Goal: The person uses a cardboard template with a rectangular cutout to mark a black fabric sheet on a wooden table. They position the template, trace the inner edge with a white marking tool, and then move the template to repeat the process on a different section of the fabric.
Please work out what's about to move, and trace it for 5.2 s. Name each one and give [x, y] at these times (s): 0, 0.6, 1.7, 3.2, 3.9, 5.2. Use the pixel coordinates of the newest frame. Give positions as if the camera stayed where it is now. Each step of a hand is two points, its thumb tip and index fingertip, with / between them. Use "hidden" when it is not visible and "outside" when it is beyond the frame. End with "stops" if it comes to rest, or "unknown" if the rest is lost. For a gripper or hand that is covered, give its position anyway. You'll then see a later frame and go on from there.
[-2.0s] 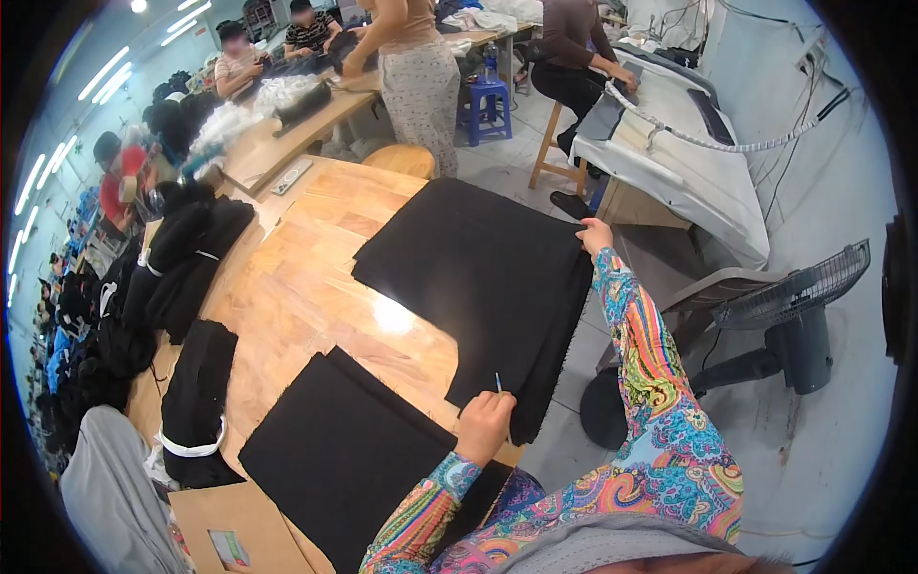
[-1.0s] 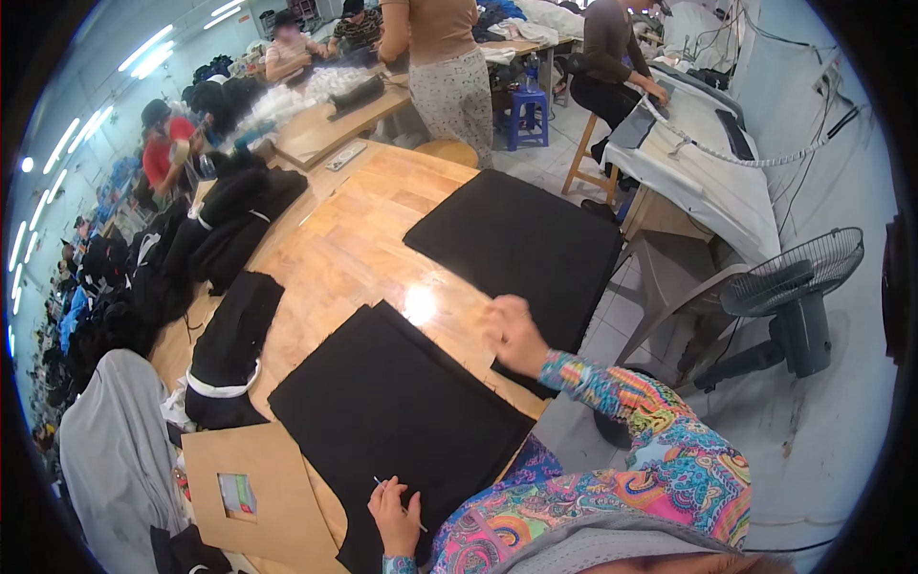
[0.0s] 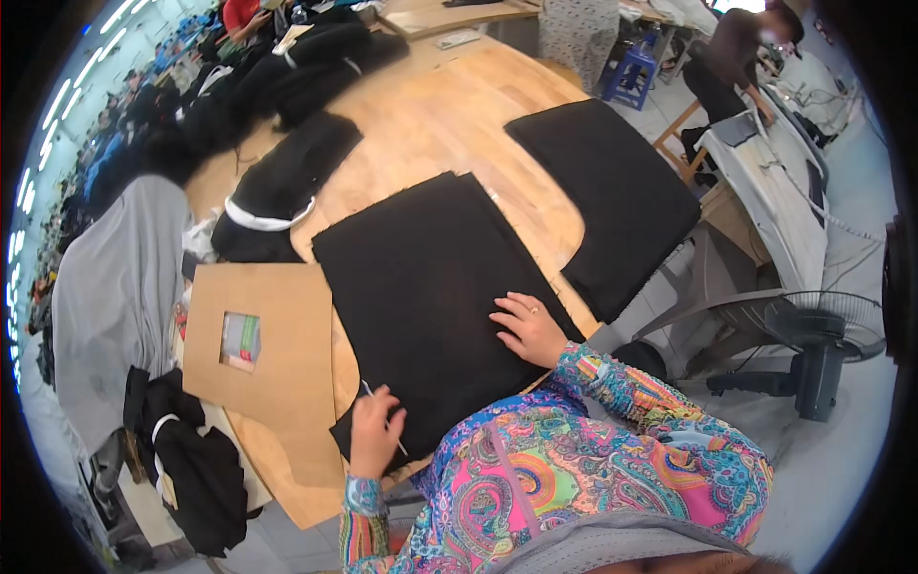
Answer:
cardboard template with cutout: [267, 352] [268, 355] [410, 330] [439, 317] [441, 315] [440, 324]
thin white marking pen: [383, 418] [252, 422] [295, 377] [443, 215] [440, 214] [430, 208]
left hand: [401, 415]/[393, 403] [260, 404]/[245, 412] [314, 366]/[307, 369] [451, 202]/[448, 195] [446, 201]/[441, 192] [439, 200]/[434, 181]
right hand: [503, 335]/[497, 317] [505, 333]/[498, 314] [543, 270]/[519, 270] [522, 311]/[517, 283] [522, 312]/[515, 283] [551, 351]/[562, 342]

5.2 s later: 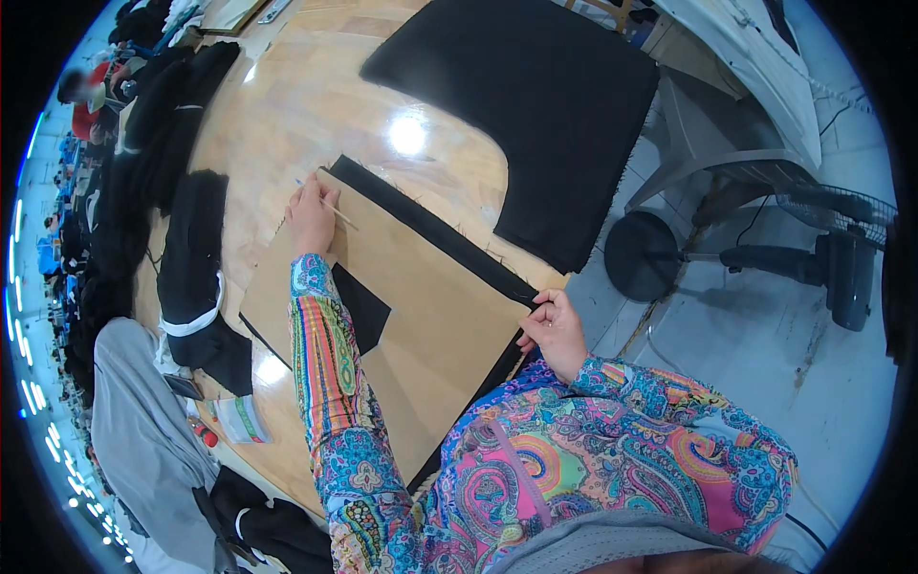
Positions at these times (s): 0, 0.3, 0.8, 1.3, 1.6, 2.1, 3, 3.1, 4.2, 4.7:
thin white marking pen: [331, 207] [330, 206] [330, 205] [336, 204] [344, 202] [341, 202] [347, 199] [347, 201] [328, 271] [318, 273]
left hand: [336, 193]/[321, 175] [335, 194]/[318, 175] [337, 192]/[322, 180] [341, 190]/[326, 186] [344, 188]/[332, 188] [344, 188]/[332, 189] [347, 187]/[334, 186] [347, 186]/[335, 185] [337, 263]/[336, 259] [333, 263]/[333, 261]
right hand: [523, 320]/[534, 301] [523, 318]/[532, 300] [526, 314]/[530, 301] [527, 312]/[522, 299] [531, 311]/[525, 298] [529, 311]/[525, 298] [397, 256]/[380, 239] [396, 256]/[378, 238] [386, 258]/[355, 242] [373, 259]/[355, 245]

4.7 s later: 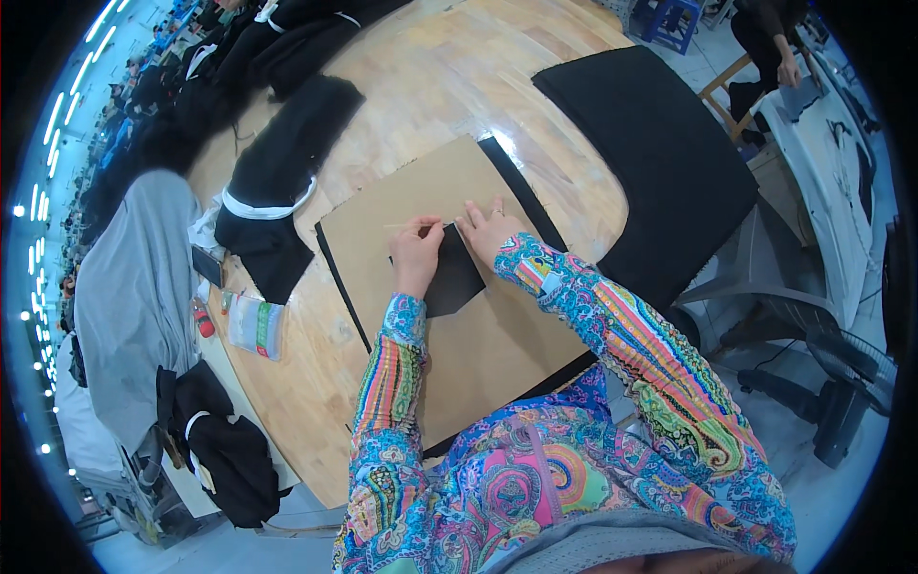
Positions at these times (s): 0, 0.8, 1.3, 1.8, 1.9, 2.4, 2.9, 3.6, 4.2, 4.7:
thin white marking pen: [419, 225] [359, 261] [366, 265] [368, 264] [369, 264] [366, 265] [364, 265] [390, 317] [399, 327] [426, 319]
left hand: [439, 224]/[437, 222] [382, 252]/[380, 251] [385, 256]/[382, 256] [386, 256]/[384, 257] [387, 256]/[384, 257] [384, 258]/[382, 258] [383, 257]/[381, 258] [405, 303]/[402, 302] [415, 321]/[412, 319] [446, 313]/[442, 313]
right hand: [475, 238]/[460, 219] [487, 240]/[462, 217] [506, 245]/[465, 214] unknown

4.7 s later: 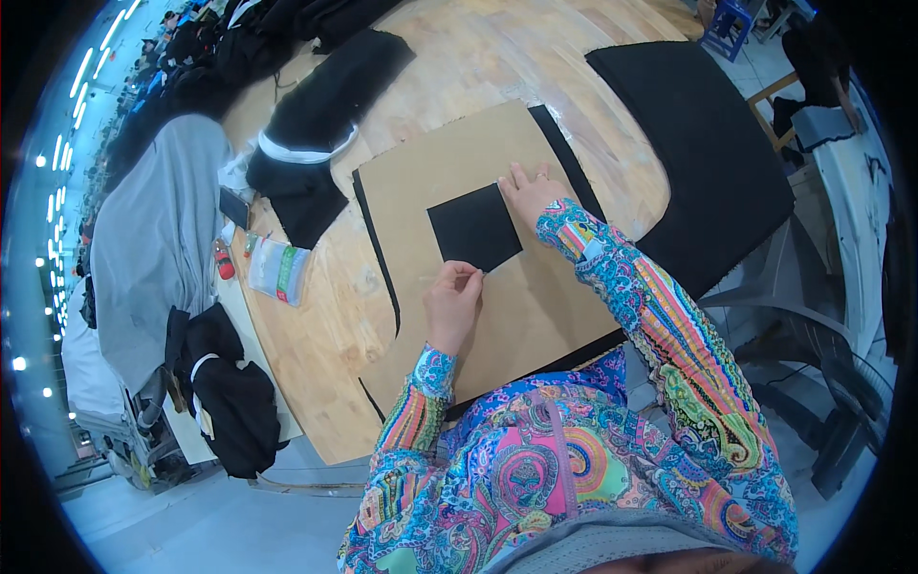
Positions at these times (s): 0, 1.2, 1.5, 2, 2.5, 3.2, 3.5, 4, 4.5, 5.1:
thin white marking pen: [456, 278] [426, 283] [436, 279] [420, 279] [481, 262] [492, 261] [469, 275] [471, 274] [461, 285] [462, 199]
left hand: [477, 274]/[473, 274] [450, 275]/[446, 277] [459, 273]/[454, 274] [441, 272]/[439, 271] [504, 256]/[501, 254] [507, 256]/[503, 257] [487, 270]/[484, 271] [486, 270]/[485, 272] [477, 278]/[476, 278] [482, 190]/[480, 193]
right hand: [550, 221]/[506, 176] [557, 230]/[506, 176] [557, 232]/[506, 176] [555, 229]/[506, 176] [524, 204]/[503, 179] stops

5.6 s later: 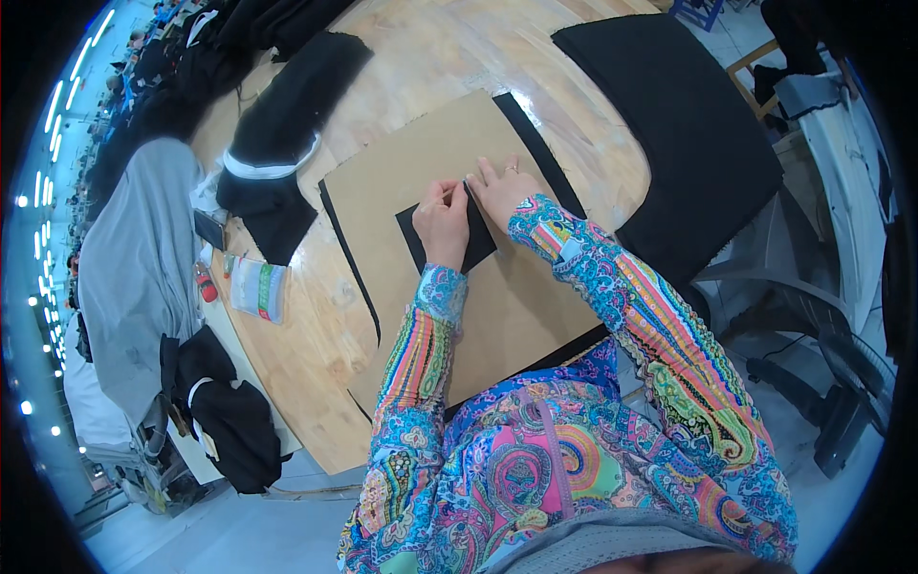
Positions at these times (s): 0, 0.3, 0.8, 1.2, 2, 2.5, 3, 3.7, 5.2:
cardboard template with cutout: [460, 265] [460, 265] [460, 265] [460, 265] [460, 265] [460, 265] [465, 258] [534, 126] [281, 275]
thin white marking pen: [445, 194] [466, 227] [454, 237] [439, 193] [478, 259] [387, 318] [383, 311] [336, 365] hidden
left hand: [459, 185]/[455, 187] [479, 220]/[475, 221] [471, 226]/[469, 228] [454, 186]/[450, 187] [490, 251]/[486, 249] [400, 300]/[381, 292] [402, 298]/[374, 289] [325, 343]/[340, 329] [261, 415]/[256, 412]

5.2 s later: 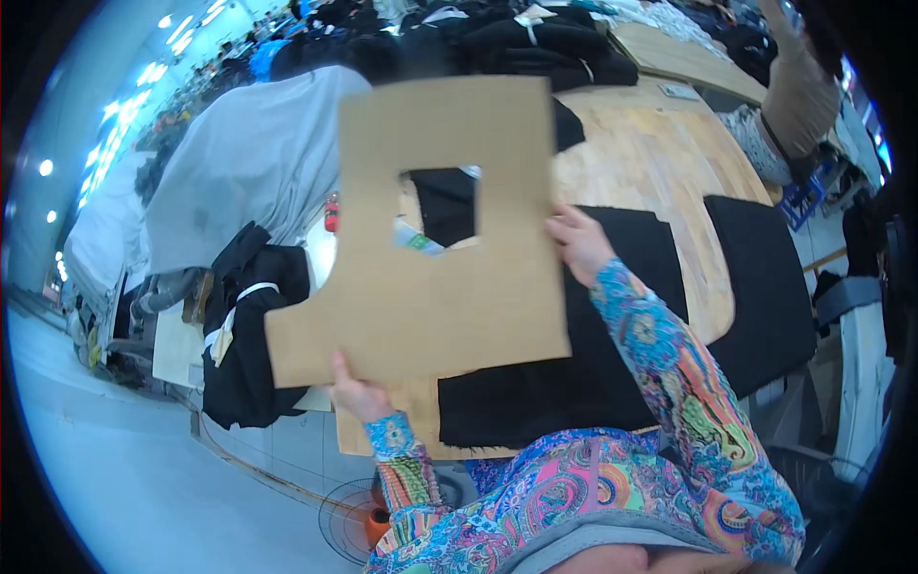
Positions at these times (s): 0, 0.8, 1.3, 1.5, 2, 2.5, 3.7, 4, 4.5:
cardboard template with cutout: [438, 251] [397, 300] stops
thin white marking pen: hidden [449, 383] [520, 418] [504, 428] [500, 390] [486, 392] [721, 118] [751, 293] [727, 384]
black fabric sheet: [574, 352] [574, 352] [574, 352] [604, 315] [605, 316] [604, 315] [784, 165] [787, 241] [766, 294]
left hand: [335, 352]/[321, 349] [470, 393]/[459, 389] [522, 442]/[523, 435] [513, 433]/[516, 428] [518, 406]/[509, 399] [495, 403]/[491, 398] [738, 129]/[735, 126] [749, 307]/[755, 305] [723, 393]/[727, 391]
right hand: [549, 223]/[547, 204] [664, 378]/[679, 368] [667, 378]/[677, 371] [635, 403]/[643, 383] [619, 425]/[618, 402] [634, 406]/[631, 397] [854, 150]/[849, 140] [836, 259]/[833, 256] [808, 339]/[804, 336]

